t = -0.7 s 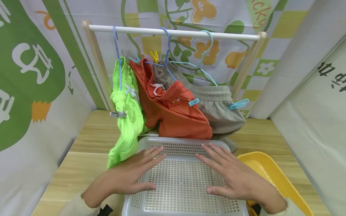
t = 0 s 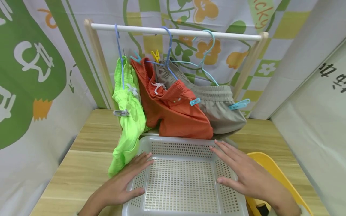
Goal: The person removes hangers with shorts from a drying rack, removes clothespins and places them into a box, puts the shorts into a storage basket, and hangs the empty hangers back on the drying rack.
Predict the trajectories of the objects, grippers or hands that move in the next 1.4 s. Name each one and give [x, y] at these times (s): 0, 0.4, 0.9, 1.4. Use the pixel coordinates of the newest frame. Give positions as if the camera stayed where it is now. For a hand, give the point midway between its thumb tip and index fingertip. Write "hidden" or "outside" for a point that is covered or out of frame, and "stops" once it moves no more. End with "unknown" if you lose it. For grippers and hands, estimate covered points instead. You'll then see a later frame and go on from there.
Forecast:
right hand: [216, 163] [228, 150] [250, 121] [238, 114]

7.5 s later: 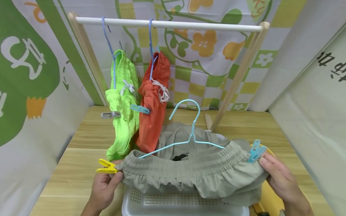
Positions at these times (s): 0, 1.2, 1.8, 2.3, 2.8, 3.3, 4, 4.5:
light turquoise hanger: [192, 140] [197, 155] [197, 158] stops
blue clothespin: [256, 151] [248, 167] [250, 173] [252, 174] [265, 168] [269, 176] [266, 175] [264, 175]
yellow clothespin: [107, 167] [121, 170] stops
left hand: [128, 168] [129, 178] stops
right hand: [257, 159] [251, 170] [256, 171] [260, 173] [276, 167] [274, 173] [247, 174] [197, 193]

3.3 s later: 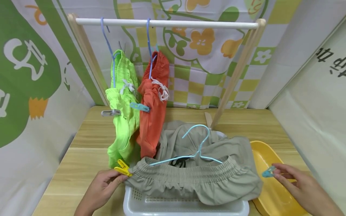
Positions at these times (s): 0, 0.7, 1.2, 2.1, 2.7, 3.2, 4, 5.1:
light turquoise hanger: [197, 156] [197, 156] [197, 156] [198, 158] [200, 164] [200, 165] [199, 163] [198, 161]
blue clothespin: [269, 172] [265, 171] [262, 170] stops
yellow clothespin: [123, 169] [123, 168] [123, 169] [120, 172] [119, 177] [122, 174] [122, 173] [204, 180]
right hand: [274, 169] [246, 170] [196, 189] [124, 171] [119, 172] [120, 174] [121, 174] [205, 177]

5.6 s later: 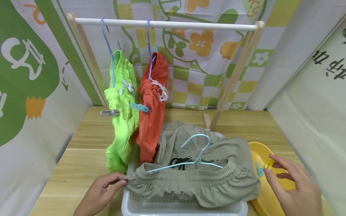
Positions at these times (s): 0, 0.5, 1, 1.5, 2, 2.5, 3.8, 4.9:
light turquoise hanger: [197, 162] [198, 162] [198, 163] [198, 163] [197, 160] [196, 162] [190, 163] [185, 162]
yellow clothespin: [269, 164] [269, 175] [263, 189] hidden hidden hidden hidden hidden
left hand: [130, 182] [130, 182] [130, 182] [130, 181] [132, 181] [144, 178] [155, 178] [149, 174]
right hand: [268, 161] [266, 173] [260, 170] [245, 165] [238, 173] [241, 171] [239, 169] [253, 167]

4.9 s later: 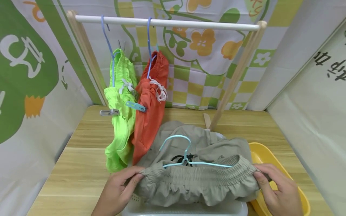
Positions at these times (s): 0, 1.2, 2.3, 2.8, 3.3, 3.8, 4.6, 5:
light turquoise hanger: [185, 163] [174, 155] [188, 157] [194, 161] [199, 166] [205, 163] [233, 156] [254, 145]
left hand: [148, 174] [141, 170] [154, 172] [157, 175] [159, 176] [156, 175] [154, 172] [155, 175]
right hand: [254, 168] [260, 167] [233, 180] [251, 163] [243, 165] [252, 164] [280, 161] [299, 160]

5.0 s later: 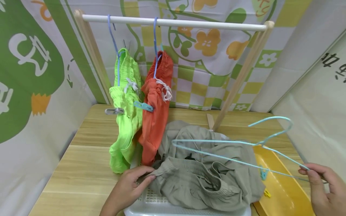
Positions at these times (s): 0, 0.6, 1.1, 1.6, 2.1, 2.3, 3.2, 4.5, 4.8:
light turquoise hanger: [259, 146] [262, 109] [259, 70] [248, 52] [238, 56] [233, 60] [230, 63] stops
left hand: [158, 175] [157, 174] [156, 175] [163, 172] [179, 164] [185, 161] [182, 140] [182, 132] [184, 137]
right hand: [305, 163] [300, 150] [291, 121] [278, 98] [270, 96] [266, 97] [265, 137] [238, 157] [237, 153]

